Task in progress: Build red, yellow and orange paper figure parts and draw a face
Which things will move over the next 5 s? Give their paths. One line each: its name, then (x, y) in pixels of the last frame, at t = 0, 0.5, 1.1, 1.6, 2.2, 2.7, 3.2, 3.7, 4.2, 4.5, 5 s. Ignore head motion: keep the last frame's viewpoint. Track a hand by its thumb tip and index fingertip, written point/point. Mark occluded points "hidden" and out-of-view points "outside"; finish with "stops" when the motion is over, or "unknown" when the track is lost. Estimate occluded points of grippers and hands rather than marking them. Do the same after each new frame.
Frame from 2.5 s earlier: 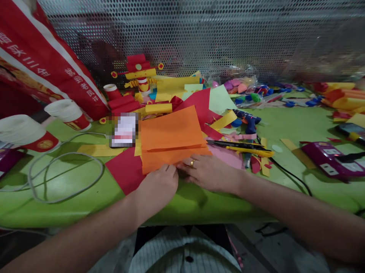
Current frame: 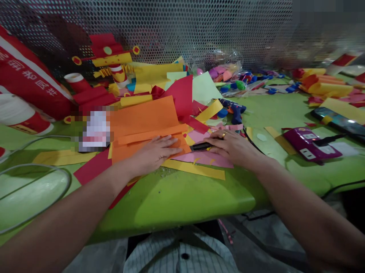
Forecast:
black utility knife: (206, 146) (205, 148) (205, 149) (207, 149) (206, 150) (206, 151) (204, 151) (201, 151) (205, 149) (203, 146) (199, 146)
left hand: (168, 154)/(181, 151) (168, 154)/(182, 152) (166, 155)/(183, 152) (166, 156)/(183, 152) (167, 155)/(183, 152) (167, 155)/(183, 152) (169, 155)/(184, 152) (170, 154)/(184, 152) (172, 154)/(184, 150) (176, 147)/(186, 142) (167, 157)/(175, 152)
right hand: (209, 146)/(202, 141) (209, 149)/(202, 145) (210, 150)/(203, 147) (212, 150)/(206, 146) (211, 151)/(205, 148) (211, 153)/(204, 149) (210, 153)/(203, 148) (207, 154)/(199, 150) (210, 151)/(203, 147) (207, 148)/(201, 143) (202, 148)/(195, 143)

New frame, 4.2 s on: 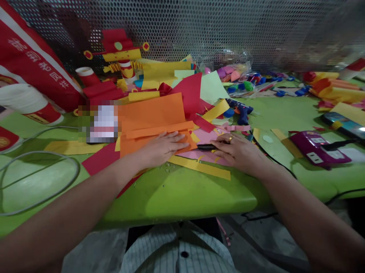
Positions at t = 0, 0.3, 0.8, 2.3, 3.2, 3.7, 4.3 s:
black utility knife: (210, 147) (207, 143) (203, 144) (200, 148) (195, 145) stops
left hand: (176, 150)/(188, 147) (180, 143)/(190, 139) (171, 153)/(179, 149) (172, 153)/(180, 148) (177, 148)/(183, 144) (168, 153)/(177, 147) (170, 155)/(178, 148)
right hand: (214, 149)/(207, 145) (212, 146)/(205, 141) (206, 146)/(200, 141) (204, 151)/(198, 146) (199, 149)/(195, 145) stops

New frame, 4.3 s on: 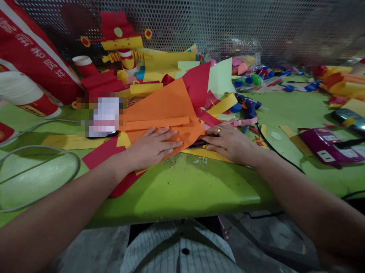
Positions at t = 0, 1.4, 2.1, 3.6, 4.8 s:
black utility knife: (200, 143) (194, 148) (194, 150) (191, 146) (190, 149)
right hand: (205, 145)/(199, 141) (201, 151)/(195, 145) (201, 151)/(196, 147) (199, 146)/(192, 142) (198, 150)/(191, 145)

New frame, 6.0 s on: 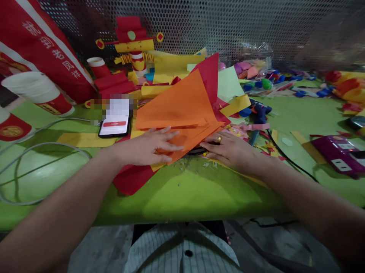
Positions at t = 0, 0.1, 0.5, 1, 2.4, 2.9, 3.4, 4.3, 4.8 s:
orange paper strip: (172, 123) (172, 123) (172, 123) (172, 123) (172, 123) (167, 123) (228, 56) (221, 90) (236, 46)
orange paper strip: hidden hidden hidden hidden (199, 138) (181, 150) hidden hidden (160, 80)
black utility knife: (197, 151) (197, 151) (196, 152) (195, 153) (238, 121) (262, 126) stops
left hand: (172, 159)/(183, 151) (170, 161)/(181, 151) (172, 161)/(181, 151) (173, 157)/(182, 151) (184, 153)/(177, 143) (177, 152)/(172, 152) (170, 139)/(165, 141) (167, 96)/(167, 92) (210, 113)/(205, 122)
right hand: (206, 153)/(198, 147) (204, 153)/(199, 146) (203, 154)/(196, 147) (201, 154)/(195, 148) (240, 121)/(235, 114) (186, 127)/(185, 123) (213, 100)/(222, 110) (222, 118)/(222, 119) (212, 108)/(213, 113)

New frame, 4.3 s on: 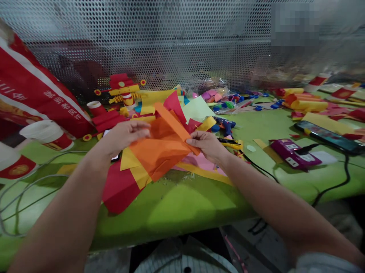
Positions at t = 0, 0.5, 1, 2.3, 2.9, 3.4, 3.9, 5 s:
orange paper strip: (176, 127) (174, 107) (185, 119) (184, 127) (181, 121) (183, 116) (183, 116) (173, 97)
orange paper strip: hidden (140, 122) (138, 131) (131, 127) (133, 127) (133, 131) (132, 129) (126, 116)
blue hot glue gun: (225, 124) (225, 124) (225, 124) (225, 124) (227, 124) (229, 123) hidden (258, 80)
wide yellow paper strip: (206, 124) (206, 124) (206, 124) (206, 124) (206, 124) (206, 124) hidden (226, 90)
left hand: (148, 129)/(148, 127) (176, 139)/(177, 145) (171, 137)/(174, 136) (175, 143)/(173, 144) (168, 140)/(170, 141) (161, 137)/(165, 136) (160, 137)/(164, 136) (155, 114)/(160, 114)
right hand: (186, 141)/(190, 140) (176, 136)/(181, 137) (184, 132)/(189, 139) (177, 138)/(181, 141) (204, 117)/(207, 126) (224, 129)/(228, 130) unknown

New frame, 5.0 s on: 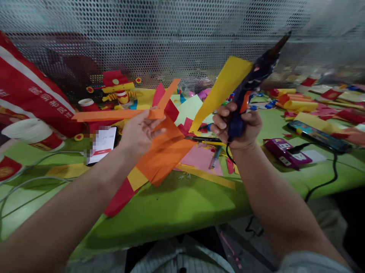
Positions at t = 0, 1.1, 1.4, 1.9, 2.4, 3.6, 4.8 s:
orange paper strip: (168, 96) (139, 74) (131, 68) (168, 113) (173, 118) (155, 113) (155, 112)
orange paper strip: (119, 115) (67, 73) (63, 70) (118, 135) (137, 138) stops
blue hot glue gun: (254, 80) (230, 91) (224, 96) (221, 102) (199, 121) (198, 125) (186, 143)
wide yellow paper strip: (221, 89) (120, 117) stops
red paper sheet: (164, 102) (144, 104) (152, 107) stops
left hand: (149, 113)/(155, 113) (108, 82)/(108, 81) (93, 63)/(111, 59) (156, 137)/(158, 136) (152, 137)/(162, 140) (148, 135)/(158, 135) (147, 136)/(155, 129)
right hand: (237, 116)/(234, 111) (223, 113)/(220, 114) (219, 120)/(214, 113) (216, 124)/(213, 116) (193, 132)/(197, 132) (193, 133)/(196, 135) (183, 154)/(192, 152)

